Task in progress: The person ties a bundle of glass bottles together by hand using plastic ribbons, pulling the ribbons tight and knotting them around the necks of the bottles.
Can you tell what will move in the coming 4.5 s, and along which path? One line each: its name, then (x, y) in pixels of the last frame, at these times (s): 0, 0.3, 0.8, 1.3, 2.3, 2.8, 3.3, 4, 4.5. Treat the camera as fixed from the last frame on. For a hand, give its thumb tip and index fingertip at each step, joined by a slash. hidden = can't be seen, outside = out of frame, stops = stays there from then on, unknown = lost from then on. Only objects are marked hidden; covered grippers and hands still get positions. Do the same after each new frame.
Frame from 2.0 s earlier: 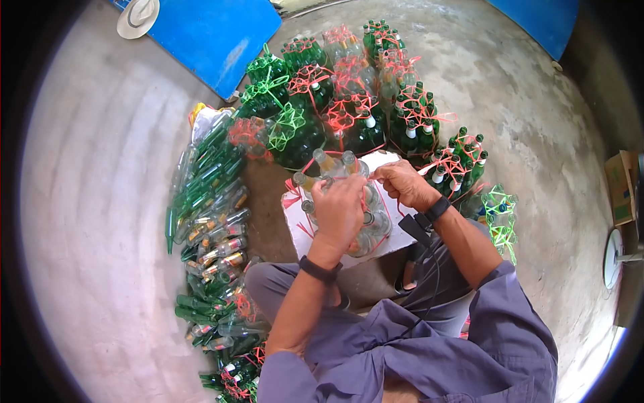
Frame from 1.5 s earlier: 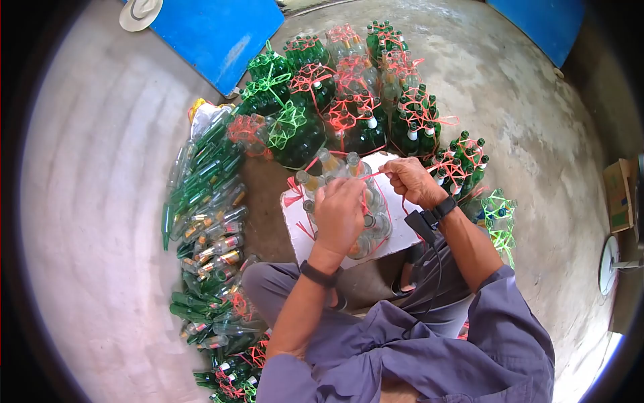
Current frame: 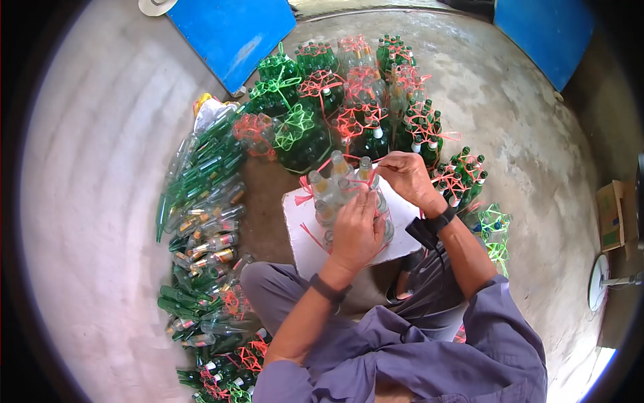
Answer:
bundle of clear glass bottles: (348, 201) (348, 200) (351, 198) (352, 203) (349, 213) (348, 212) (333, 200) (331, 198) (324, 188)
red plastic ribbon: (377, 164) (353, 159) (353, 156) (362, 157) (365, 157) (367, 157) (367, 166) (368, 166) (365, 178)
left hand: (382, 217)/(373, 191) (382, 219)/(373, 191) (382, 216)/(374, 191) (378, 231)/(373, 206) (347, 259)/(353, 259) (339, 258)/(346, 258) (288, 220)/(291, 216) (318, 237)/(309, 233) (288, 216)/(287, 210)
right hand: (378, 168)/(378, 170) (360, 162)/(362, 159) (357, 155)/(360, 157) (359, 151)/(370, 161) (360, 152)/(368, 161) (363, 153)/(369, 163) (366, 164)/(370, 172) (368, 164)/(368, 173) (363, 178)/(365, 186)

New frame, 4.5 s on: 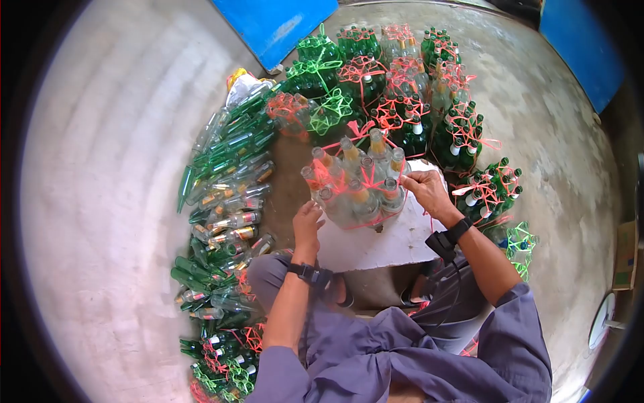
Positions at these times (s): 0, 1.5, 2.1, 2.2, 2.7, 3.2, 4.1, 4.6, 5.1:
left hand: (316, 205)/(315, 199) (319, 215)/(315, 203) (312, 182)/(310, 173) (312, 183)/(310, 173) (201, 353)/(228, 350) outside outside (371, 222)/(369, 208) (391, 197)/(389, 177)

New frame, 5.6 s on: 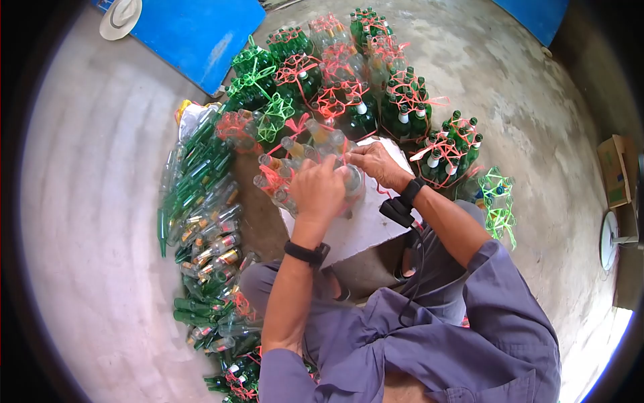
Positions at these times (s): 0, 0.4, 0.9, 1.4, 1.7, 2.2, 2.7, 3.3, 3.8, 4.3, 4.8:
red plastic ribbon: (345, 157) (344, 156) (343, 154) (342, 153) (341, 152) (342, 152) (342, 153) (331, 156) (330, 152) (339, 157) (353, 161)
left hand: (344, 170)/(334, 161) (345, 166)/(333, 156) (344, 163)/(332, 154) (328, 151)/(331, 148) (325, 151)/(331, 149) (326, 156)/(336, 151) (328, 155)/(337, 146) (305, 160)/(306, 154) (300, 144)/(301, 142) (302, 153)/(307, 148) (323, 167)/(322, 153)

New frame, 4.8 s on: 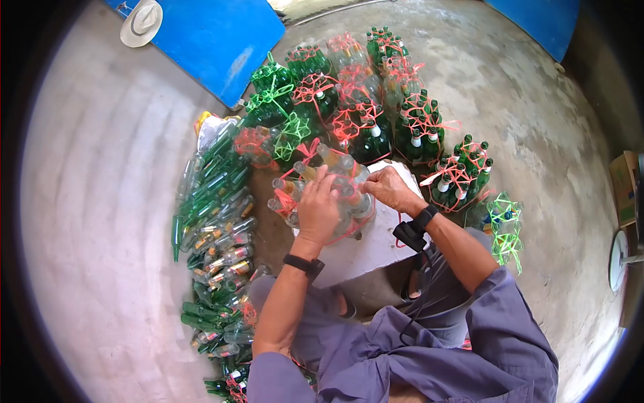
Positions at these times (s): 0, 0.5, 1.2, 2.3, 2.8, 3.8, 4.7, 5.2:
red plastic ribbon: (362, 186) (363, 178) (334, 148) (354, 156) (364, 206) (363, 206) (360, 206) (352, 209)
left hand: (333, 192)/(332, 178) (330, 193)/(332, 178) (329, 195)/(331, 176) (321, 237)/(315, 236) (289, 197)/(295, 206) (334, 237)/(329, 223) (351, 215)/(350, 209) (333, 217)/(333, 210)
right hand: (362, 187)/(365, 192) (365, 178)/(371, 182) (341, 150)/(349, 150) (347, 156)/(348, 165) (364, 205)/(366, 219) (364, 207)/(363, 213) stops

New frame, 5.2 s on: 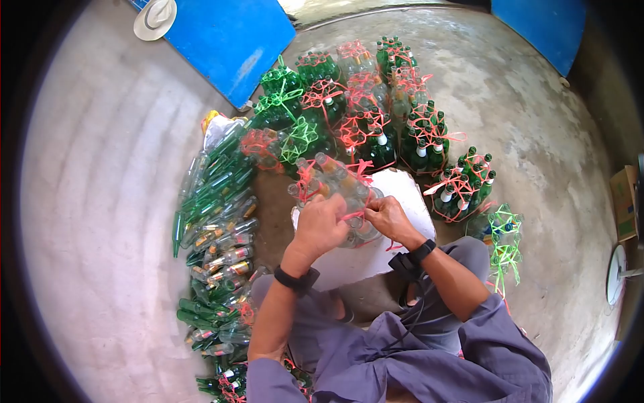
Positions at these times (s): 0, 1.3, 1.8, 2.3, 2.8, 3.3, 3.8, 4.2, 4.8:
red plastic ribbon: (357, 214) (360, 207) (371, 207) (377, 201) (383, 203) (352, 177) (371, 173) (375, 176) (374, 186)
left hand: (339, 221)/(339, 213) (327, 195)/(333, 193) (371, 222)/(357, 200) (369, 217)/(359, 195) (370, 219)/(359, 197) (367, 218)/(358, 199) (367, 218)/(358, 197) (348, 243)/(321, 219) (345, 237)/(313, 215)
right hand: (368, 212)/(368, 217) (368, 208)/(367, 209) (370, 209)/(375, 214) (377, 200)/(382, 205) (384, 203)/(396, 206) (357, 179)/(361, 175) (369, 178)/(372, 183) (371, 178)/(373, 186) (370, 185)/(376, 200)

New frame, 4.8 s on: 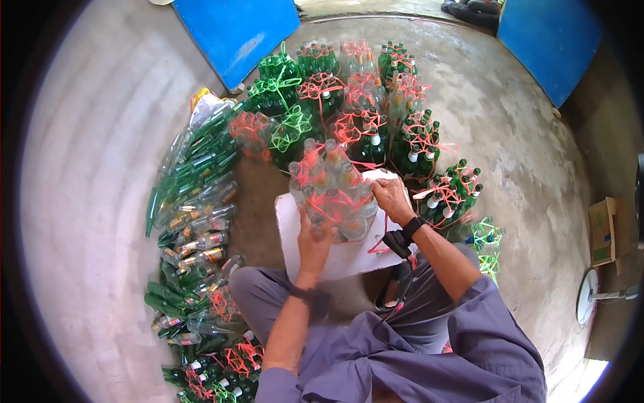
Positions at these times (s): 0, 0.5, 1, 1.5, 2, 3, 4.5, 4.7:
red plastic ribbon: (371, 183) (353, 206) (361, 189) (349, 201) (347, 197) (332, 197) (348, 201) (351, 203)
left hand: (336, 231)/(306, 205) (295, 216)/(293, 207) (294, 216)/(292, 207) (279, 219)/(274, 213) (335, 201)/(340, 191) (307, 194)/(307, 189) (340, 199)/(332, 190) (347, 204)/(331, 190)
right hand: (368, 182)/(371, 197) (354, 207)/(356, 210) (357, 191)/(368, 194) (348, 201)/(352, 208) (344, 201)/(350, 209) (346, 196)/(342, 194) (356, 202)/(361, 210) (358, 200)/(363, 213)

